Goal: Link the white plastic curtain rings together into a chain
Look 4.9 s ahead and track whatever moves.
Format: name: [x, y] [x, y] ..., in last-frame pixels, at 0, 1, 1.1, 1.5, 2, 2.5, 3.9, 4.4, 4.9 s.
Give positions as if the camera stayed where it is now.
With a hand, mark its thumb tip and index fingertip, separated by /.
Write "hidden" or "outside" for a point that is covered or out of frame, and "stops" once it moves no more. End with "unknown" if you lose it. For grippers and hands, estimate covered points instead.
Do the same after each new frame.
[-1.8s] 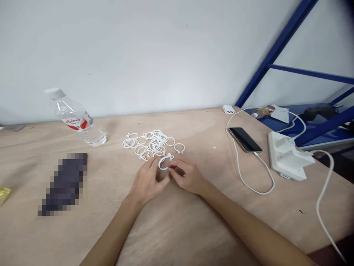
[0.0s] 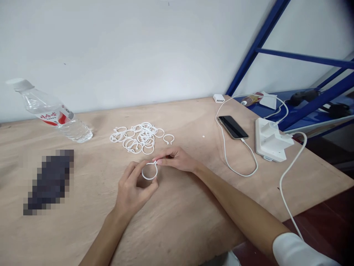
white plastic curtain ring: [149, 171] [145, 176] [145, 176] [145, 177] [149, 178] stops
white plastic curtain ring: [169, 138] [169, 138] [169, 138] [169, 138] [168, 138] [164, 148] [140, 173] [141, 173] [143, 175]
left hand: [152, 175]/[152, 162] [150, 178]/[151, 170] [149, 178]/[151, 172] [148, 179]/[151, 173] [152, 180]/[154, 161] [148, 172]/[149, 159] [145, 172]/[146, 165] [148, 173]/[149, 166] [150, 175]/[151, 171]
right hand: [156, 162]/[151, 162] [154, 171]/[152, 172] [154, 171]/[153, 173] [154, 174]/[154, 176] [172, 145]/[171, 141] [164, 155]/[168, 153] [150, 165]/[145, 164] [150, 170]/[147, 169] [152, 172]/[152, 174]

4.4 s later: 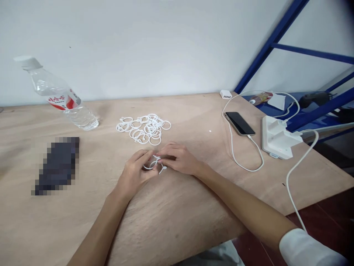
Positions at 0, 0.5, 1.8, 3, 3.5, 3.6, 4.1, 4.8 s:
white plastic curtain ring: [150, 163] [151, 165] [145, 169] stops
white plastic curtain ring: [155, 140] [155, 140] [150, 153] [151, 154] [151, 156] [151, 156] [154, 177] [154, 177]
left hand: [156, 163]/[157, 156] [158, 165]/[159, 162] [153, 156]/[152, 146] [156, 159]/[154, 148] [157, 160]/[155, 152] [157, 160]/[155, 151] [146, 147]/[144, 138] [147, 148]/[145, 146]
right hand: [158, 160]/[156, 159] [160, 162]/[160, 164] [159, 156]/[155, 154] [159, 152]/[154, 151] [160, 153]/[159, 156] [160, 154]/[160, 156] [158, 162]/[157, 164] [160, 154]/[158, 156]

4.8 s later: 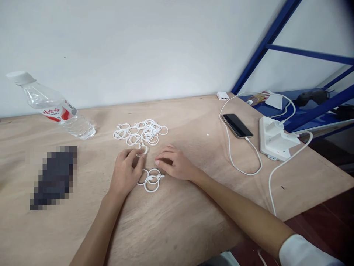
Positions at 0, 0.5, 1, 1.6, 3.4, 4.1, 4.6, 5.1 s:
white plastic curtain ring: [142, 151] [160, 164] [152, 162] [150, 161] [148, 168] [161, 171] stops
left hand: [144, 156]/[143, 153] [156, 168]/[159, 170] [151, 166]/[151, 165] [156, 165]/[151, 153] unknown
right hand: [157, 162]/[155, 163] [162, 151]/[158, 150] [159, 158]/[155, 157] [158, 158]/[154, 158] [159, 161]/[157, 163] [164, 150]/[165, 155] [165, 151]/[162, 154] [166, 151]/[161, 151]

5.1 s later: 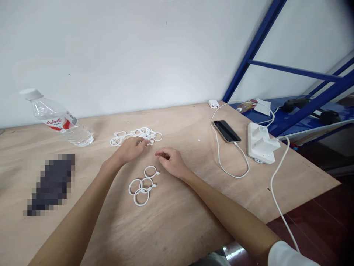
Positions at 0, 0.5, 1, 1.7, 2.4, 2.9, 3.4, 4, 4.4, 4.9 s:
white plastic curtain ring: hidden [140, 138] [152, 153] [147, 168] [143, 169] [144, 172] [140, 173] stops
white plastic curtain ring: hidden [145, 151] [145, 151] [145, 151] [145, 151] [145, 151] [146, 153] [141, 156] [143, 158] [145, 164]
left hand: [147, 140]/[146, 147] [142, 131]/[140, 139] [152, 157]/[154, 159] [153, 173]/[149, 168] [148, 172]/[149, 161] [148, 167]/[148, 160] [148, 162]/[143, 163] [141, 158]/[142, 160] [144, 162]/[143, 157] [146, 164]/[147, 156]
right hand: [159, 156]/[154, 156] [159, 157]/[154, 157] [158, 150]/[152, 148] [153, 162]/[152, 164] [152, 164]/[148, 163] [150, 166]/[148, 169] [156, 159]/[150, 159] [158, 160]/[148, 154] [154, 158]/[150, 150] [152, 159]/[148, 157]

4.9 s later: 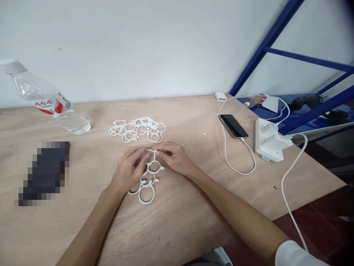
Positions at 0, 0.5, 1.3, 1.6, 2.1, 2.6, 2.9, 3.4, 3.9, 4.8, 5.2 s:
white plastic curtain ring: [149, 157] [147, 157] [153, 166] [155, 159] stops
white plastic curtain ring: [155, 137] [155, 137] [155, 137] [155, 140] [154, 143] [150, 150] [148, 149] [152, 146] [154, 147] [151, 155] [147, 176]
left hand: [149, 157]/[150, 148] [151, 159]/[153, 148] [157, 166]/[160, 158] [149, 155]/[150, 149] [148, 141]/[147, 149] [147, 143]/[142, 154] [146, 141]/[143, 152] [147, 140]/[149, 140] [155, 147]/[154, 140] [155, 154]/[156, 144] [147, 145]/[149, 141]
right hand: [156, 152]/[151, 150] [154, 154]/[150, 152] [162, 145]/[156, 138] [163, 151]/[153, 144] [159, 150]/[150, 149] [162, 149]/[153, 150] [161, 151]/[152, 147] [157, 151]/[154, 154] [156, 153]/[152, 157] [159, 148]/[156, 151] [156, 157]/[153, 160]

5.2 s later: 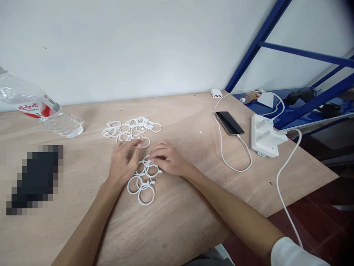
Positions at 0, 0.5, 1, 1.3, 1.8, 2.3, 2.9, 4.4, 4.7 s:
white plastic curtain ring: [144, 143] [147, 151] [144, 152] [144, 151] [144, 155] [144, 160] [146, 158] [145, 164] [145, 164]
left hand: [142, 147]/[144, 142] [150, 151]/[145, 152] [149, 155]/[142, 153] [148, 154]/[144, 142] [147, 156]/[146, 147] [149, 160]/[150, 152] [151, 162]/[151, 149] [126, 148]/[130, 140] [128, 147]/[130, 142]
right hand: [151, 158]/[148, 162] [153, 155]/[148, 160] [160, 146]/[155, 144] [156, 149]/[150, 142] [154, 148]/[148, 146] [154, 155]/[152, 157] [154, 155]/[154, 157] [155, 159]/[147, 159] [155, 159]/[148, 157]

